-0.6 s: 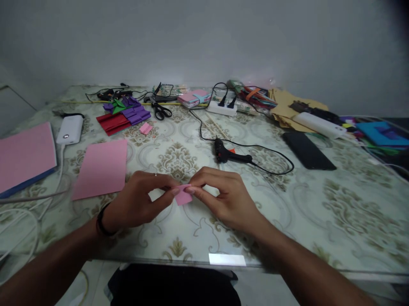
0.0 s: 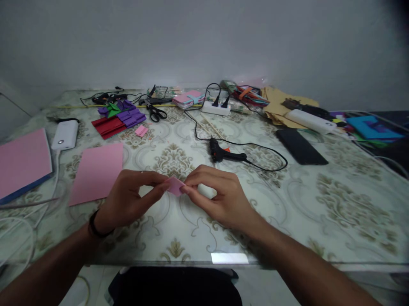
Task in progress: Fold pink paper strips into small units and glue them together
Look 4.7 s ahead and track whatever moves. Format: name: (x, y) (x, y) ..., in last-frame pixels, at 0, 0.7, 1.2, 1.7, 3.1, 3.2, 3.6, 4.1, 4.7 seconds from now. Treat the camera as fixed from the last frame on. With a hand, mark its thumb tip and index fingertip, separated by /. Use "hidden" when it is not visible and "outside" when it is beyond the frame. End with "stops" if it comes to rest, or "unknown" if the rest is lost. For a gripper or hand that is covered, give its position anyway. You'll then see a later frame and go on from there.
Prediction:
small folded pink paper piece: (176, 186) (187, 195) (179, 194) (183, 189) (190, 193) (191, 196) (190, 196) (179, 191) (184, 193)
left hand: (169, 184)/(174, 187) (178, 196)/(178, 200) (175, 194)/(175, 198) (177, 193)/(182, 192) (178, 196)/(179, 200) (178, 197)/(179, 201) (179, 197)/(179, 199) (169, 188)/(168, 191) (176, 194)/(177, 197)
right hand: (184, 188)/(182, 193) (182, 195)/(181, 200) (185, 188)/(186, 193) (181, 190)/(181, 191) (182, 194)/(187, 198) (182, 197)/(186, 201) (183, 197)/(184, 201) (190, 184)/(192, 189) (183, 193)/(181, 196)

